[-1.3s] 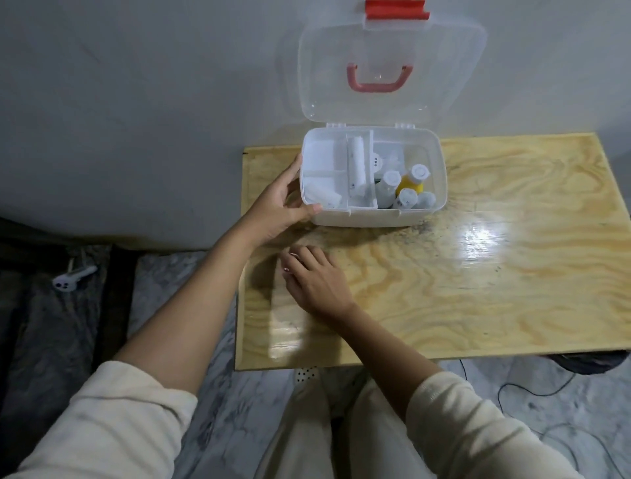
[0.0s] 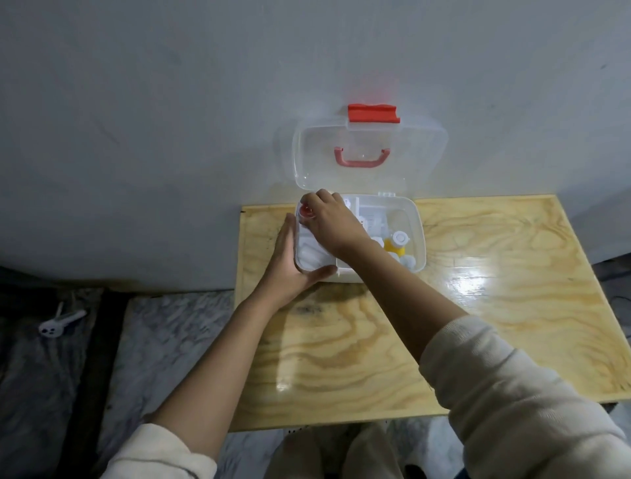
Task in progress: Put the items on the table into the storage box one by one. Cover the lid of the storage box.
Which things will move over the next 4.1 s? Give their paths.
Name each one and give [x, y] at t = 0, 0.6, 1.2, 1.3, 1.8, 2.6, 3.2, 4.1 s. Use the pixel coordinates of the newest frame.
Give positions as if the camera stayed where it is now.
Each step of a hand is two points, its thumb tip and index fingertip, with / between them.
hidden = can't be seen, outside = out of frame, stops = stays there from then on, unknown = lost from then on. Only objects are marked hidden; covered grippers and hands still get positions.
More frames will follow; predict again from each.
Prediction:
small red and white tape roll: [307, 210] [317, 203] stops
small red and white tape roll: hidden [328, 218] [327, 217] [341, 211] stops
clear storage box lid with red handle and latch: [367, 156] [367, 156] [367, 156] [367, 156] [366, 162] [360, 221] [360, 216] [363, 209]
left hand: [338, 264]/[292, 211] [343, 269]/[310, 205] [347, 269]/[310, 206] [340, 249]/[302, 201] [299, 142]/[300, 150] [319, 246]/[305, 221] [322, 231]/[306, 203] [332, 225]/[311, 190]
right hand: [303, 214]/[304, 198] [322, 222]/[320, 207] [327, 214]/[324, 203] [363, 188]/[359, 176] [434, 152]/[435, 138] [410, 249]/[414, 237] [374, 261]/[384, 239] [375, 245]/[385, 205]

